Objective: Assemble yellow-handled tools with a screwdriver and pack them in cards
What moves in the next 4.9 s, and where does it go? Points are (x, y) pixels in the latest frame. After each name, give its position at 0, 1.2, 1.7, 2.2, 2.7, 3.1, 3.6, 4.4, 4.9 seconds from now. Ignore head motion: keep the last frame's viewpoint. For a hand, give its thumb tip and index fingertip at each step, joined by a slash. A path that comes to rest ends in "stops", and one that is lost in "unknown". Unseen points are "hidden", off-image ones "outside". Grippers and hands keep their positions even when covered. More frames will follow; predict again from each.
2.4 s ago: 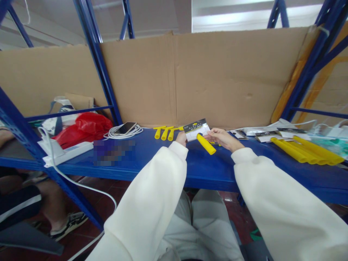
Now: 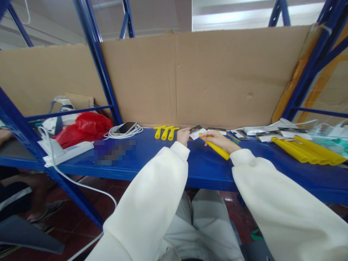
yellow scraper with black-and-white card: (210, 144) (232, 126) (244, 122) (271, 131) (298, 141) (317, 148) (312, 146) (304, 143) (304, 143)
left hand: (190, 132)/(193, 125) (190, 130)/(193, 127) (191, 131)/(194, 128) (193, 132)/(196, 129) (195, 134)/(198, 131) (197, 135)/(200, 131) (198, 136)/(201, 134) (187, 132)/(182, 126) (183, 140)/(184, 135)
right hand: (200, 140)/(199, 137) (228, 121)/(235, 116) (240, 119)/(252, 113) unknown

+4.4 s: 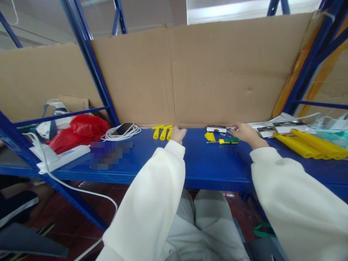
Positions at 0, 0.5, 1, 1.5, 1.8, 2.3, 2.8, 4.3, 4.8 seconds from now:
yellow T-shaped scraper handle: (170, 133) (173, 131) (186, 133) (189, 136) stops
green and yellow screwdriver: (224, 141) (224, 141) (224, 141) (224, 141) (224, 141) (224, 141) (225, 141) (240, 142) (240, 142)
left hand: (186, 131)/(180, 125) (182, 140)/(183, 134) (187, 137)/(190, 137) (188, 135)/(185, 137) (190, 134)/(185, 131) (189, 142)/(190, 137) stops
right hand: (230, 129)/(230, 128) (231, 132)/(231, 133) (230, 132)/(231, 134) (229, 132)/(231, 134) (229, 132)/(230, 135) (230, 132)/(231, 135) (222, 139)/(223, 140) unknown

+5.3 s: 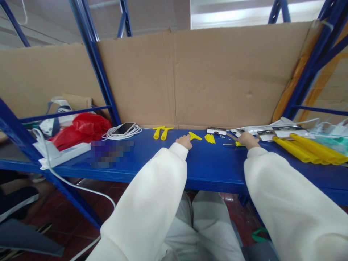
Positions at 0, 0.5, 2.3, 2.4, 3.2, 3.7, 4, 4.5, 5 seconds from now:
thin metal scraper blade: hidden hidden hidden hidden (234, 131) (235, 129) (233, 125) (239, 120) (230, 125)

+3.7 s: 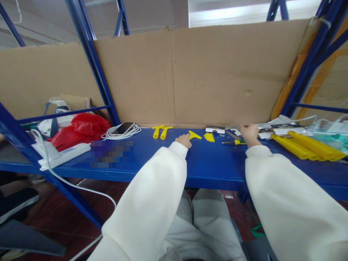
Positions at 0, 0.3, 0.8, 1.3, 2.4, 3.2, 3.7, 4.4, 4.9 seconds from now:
yellow T-shaped scraper handle: (191, 137) (191, 137) (191, 137) (194, 139) (200, 139) (201, 139) (201, 139) (194, 139) (193, 140)
thin metal scraper blade: (234, 128) (232, 124) (238, 119) (229, 123) (216, 136) (217, 135) (216, 135) (209, 136) (204, 137)
left hand: (187, 143)/(189, 136) (187, 143)/(190, 136) (187, 143)/(190, 136) (190, 143)/(192, 139) (196, 142)/(201, 137) (197, 142)/(202, 137) (197, 142)/(202, 136) (198, 140)/(206, 134) (196, 141)/(202, 135)
right hand: (240, 126)/(238, 126) (237, 125)/(236, 126) (232, 123)/(235, 122) (219, 130)/(222, 128) (212, 143)/(217, 141) (214, 144)/(216, 140) (213, 140)/(216, 138) (209, 135)/(210, 136) (210, 141)/(214, 141)

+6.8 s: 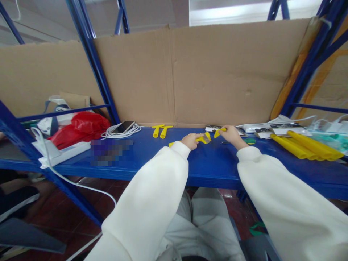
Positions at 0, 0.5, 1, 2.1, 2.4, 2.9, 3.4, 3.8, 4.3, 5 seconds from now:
thin metal scraper blade: (206, 138) (206, 139) (207, 140) hidden hidden hidden hidden (210, 139) (211, 141) (215, 145)
small yellow clamp plate: (219, 133) (220, 132) (219, 130) (207, 138) (207, 139) (206, 139) (206, 139) (207, 139) (208, 141) (211, 144)
left hand: (197, 142)/(204, 135) (197, 143)/(204, 134) (199, 144)/(205, 134) (200, 144)/(205, 133) (201, 144)/(205, 133) (201, 143)/(205, 133) (201, 143)/(205, 132) (201, 143)/(206, 136) (203, 144)/(208, 141) (205, 147)/(210, 144)
right hand: (220, 131)/(219, 132) (219, 131)/(217, 130) (216, 131)/(214, 130) (207, 135)/(211, 138) (205, 135)/(210, 138) (204, 136)/(209, 138) (205, 136)/(210, 136) (224, 134)/(220, 132) (225, 137)/(219, 135) (223, 138)/(218, 135)

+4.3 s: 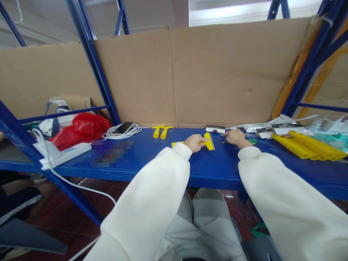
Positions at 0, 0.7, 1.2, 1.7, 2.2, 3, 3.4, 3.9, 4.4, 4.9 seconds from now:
small yellow clamp plate: (209, 141) (212, 144) (211, 144) (211, 144) (210, 144) (210, 143) (208, 137) (208, 137) (207, 138) (207, 134)
tiny silver screw: (223, 135) (223, 135) (222, 137) (219, 137) (210, 139) (210, 136) hidden hidden hidden hidden
left hand: (203, 145)/(208, 141) (206, 148)/(211, 144) (206, 147)/(211, 144) (206, 148)/(211, 143) (206, 148)/(211, 144) (205, 146)/(210, 142) (203, 141)/(206, 137) (203, 142)/(207, 130) (203, 142)/(206, 133) (200, 137)/(204, 127)
right hand: (225, 137)/(219, 135) (224, 138)/(219, 136) (221, 139)/(221, 140) (216, 136)/(219, 138) (208, 138)/(210, 139) (210, 134)/(210, 132) (205, 138)/(204, 134) (205, 141)/(204, 136) (205, 141)/(205, 137) (212, 127)/(209, 129)

